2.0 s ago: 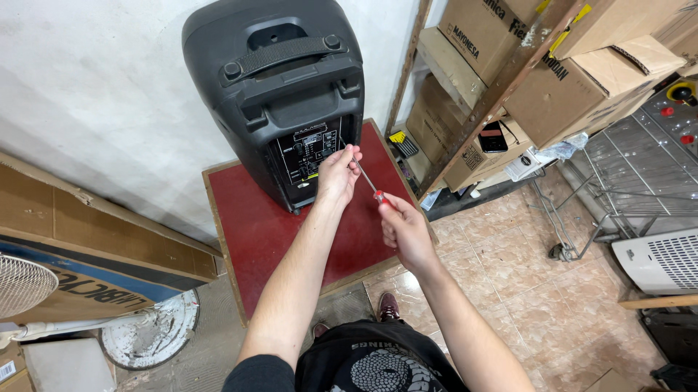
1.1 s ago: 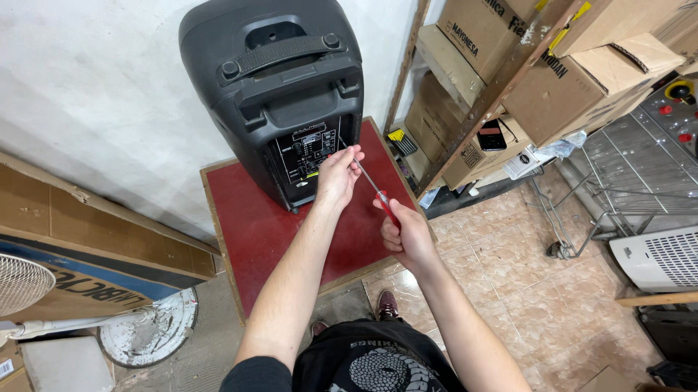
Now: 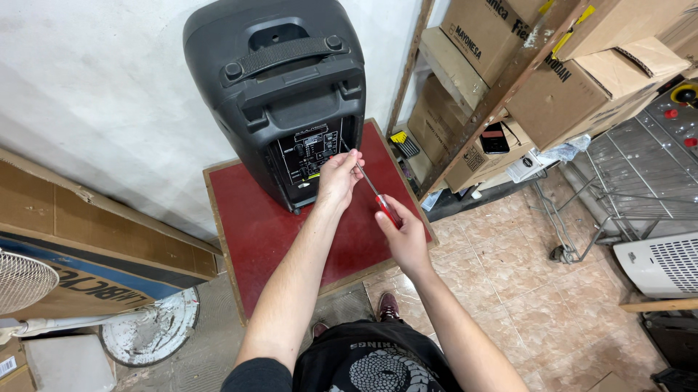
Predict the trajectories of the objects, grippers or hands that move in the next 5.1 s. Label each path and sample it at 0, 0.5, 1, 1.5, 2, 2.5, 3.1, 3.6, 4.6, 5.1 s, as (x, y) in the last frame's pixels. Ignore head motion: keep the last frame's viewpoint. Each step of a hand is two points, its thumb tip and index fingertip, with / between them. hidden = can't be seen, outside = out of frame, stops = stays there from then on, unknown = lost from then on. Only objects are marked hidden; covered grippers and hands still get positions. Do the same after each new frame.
left hand: (356, 148)/(361, 153) (351, 131)/(339, 137) (324, 140)/(331, 105) (323, 142)/(333, 107) (323, 142)/(332, 107) (320, 144)/(329, 107) (320, 145)/(330, 108) (321, 144)/(330, 108) (322, 148)/(328, 110) (342, 144)/(344, 148)
right hand: (378, 213)/(384, 193) (390, 203)/(370, 202) (383, 206)/(375, 200) (383, 207)/(377, 197) (378, 213)/(381, 194) (397, 199)/(375, 201) (403, 199)/(383, 201) (380, 221)/(373, 195) (389, 206)/(381, 199) (385, 211)/(383, 201)

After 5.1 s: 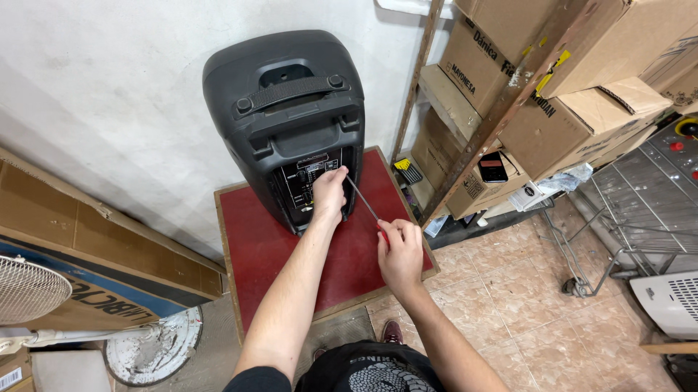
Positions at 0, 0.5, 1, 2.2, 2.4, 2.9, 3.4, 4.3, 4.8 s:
red-handled screwdriver: (371, 211) (378, 219) (372, 224) (329, 224) (319, 224) (312, 224) stops
left hand: (345, 168)/(347, 172) (338, 176)/(344, 181) (328, 196)/(333, 191) (288, 186)/(300, 192) (289, 176)/(300, 180) (288, 167)/(296, 173) (264, 151)/(247, 138) (274, 148)/(259, 134) (273, 148)/(259, 134)
right hand: (383, 233)/(381, 223) (393, 240)/(394, 228) (386, 241)/(387, 228) (343, 242)/(344, 232) (331, 240)/(330, 232) (324, 238)/(311, 234) (324, 237)/(307, 239) stops

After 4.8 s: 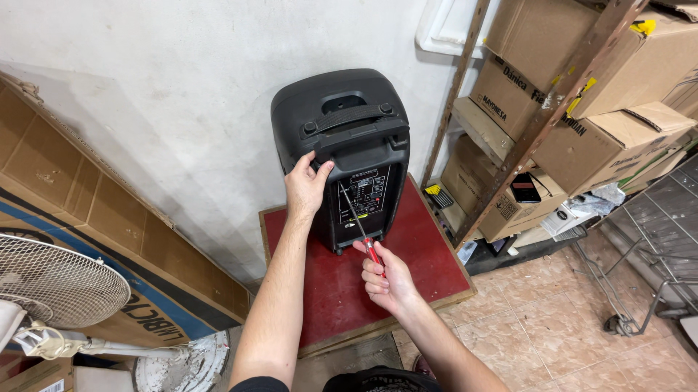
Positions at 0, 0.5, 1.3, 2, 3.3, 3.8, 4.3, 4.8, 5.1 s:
red-handled screwdriver: (362, 230) (362, 229) (358, 230) (354, 226) (362, 222) (370, 218) (362, 223) stops
left hand: (329, 164)/(316, 153) (330, 163)/(317, 153) (329, 165)/(313, 153) (343, 192)/(311, 148) (346, 189)/(315, 148) (344, 188)/(315, 150) (342, 189)/(314, 150) (341, 188)/(313, 152) (338, 182)/(314, 154)
right hand: (376, 244)/(353, 244) (377, 243)/(355, 243) (361, 254)/(365, 240) (358, 251)/(363, 232) (365, 245)/(370, 229) (387, 235)/(383, 225) (368, 247)/(363, 229) (395, 234)/(375, 239) (370, 249)/(369, 228)

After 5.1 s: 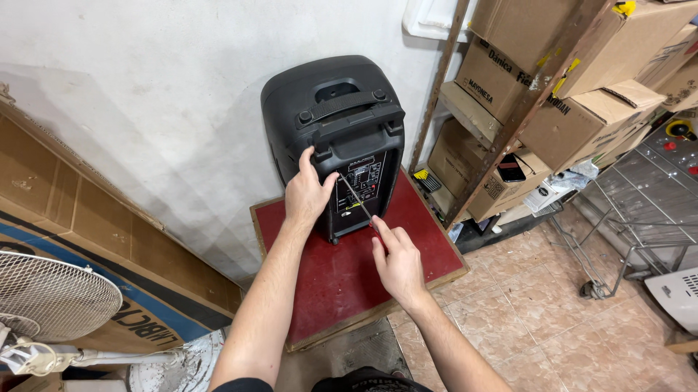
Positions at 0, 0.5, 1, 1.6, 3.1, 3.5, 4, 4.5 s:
left hand: (338, 175)/(312, 148) (350, 182)/(351, 190) (349, 185)/(354, 188) (348, 181)/(354, 186) (346, 176)/(350, 182) (342, 178)/(352, 177) (340, 172)/(342, 176) (335, 173)/(342, 170)
right hand: (376, 240)/(374, 219) (379, 244)/(370, 222) (390, 237)/(371, 239) (388, 241)/(382, 229) (371, 258)/(384, 223) (385, 242)/(384, 230) stops

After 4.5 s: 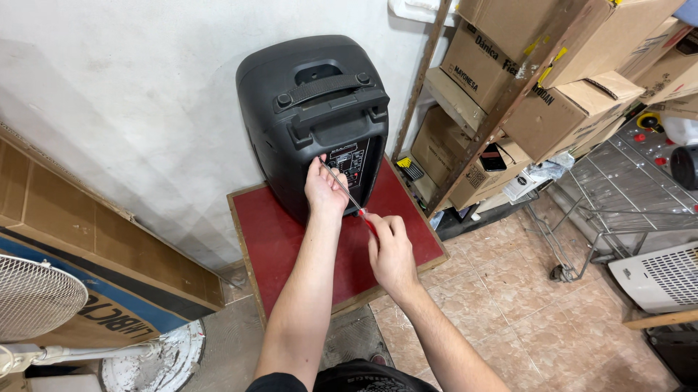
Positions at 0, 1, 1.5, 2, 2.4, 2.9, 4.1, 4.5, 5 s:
red-handled screwdriver: (356, 204) (354, 204) (356, 203) (356, 202) (360, 207) (383, 208) (394, 246) (402, 257) (413, 259)
left hand: (319, 157)/(326, 153) (320, 157)/(327, 155) (321, 156)/(325, 156) (320, 156)/(327, 155) (321, 156)/(326, 156) (335, 168)/(339, 173) (346, 261)/(350, 257) (351, 255)/(352, 262) (370, 248)/(368, 258)
right hand: (371, 232)/(367, 215) (366, 226)/(368, 212) (367, 221)/(371, 210) (366, 219)/(368, 208) (370, 229)/(373, 216) (391, 234)/(395, 220) (403, 262)/(402, 254) (411, 273)/(411, 268) (422, 277)/(421, 272)

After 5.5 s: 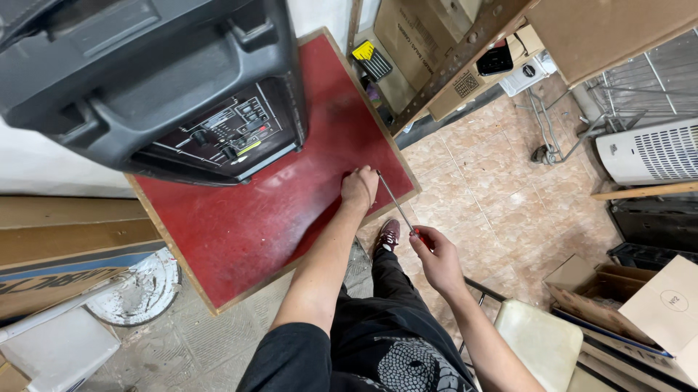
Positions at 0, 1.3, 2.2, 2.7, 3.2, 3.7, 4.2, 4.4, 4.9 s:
red-handled screwdriver: (405, 217) (418, 210) stops
left hand: (375, 172)/(373, 172) (376, 186)/(378, 171) (379, 190)/(375, 177) (372, 193)/(373, 178) (373, 191)/(372, 179) (366, 193)/(368, 180) (366, 182)/(367, 177) (365, 181)/(370, 173) (371, 186)/(375, 171)
right hand: (412, 237)/(413, 228) (425, 229)/(426, 223) stops

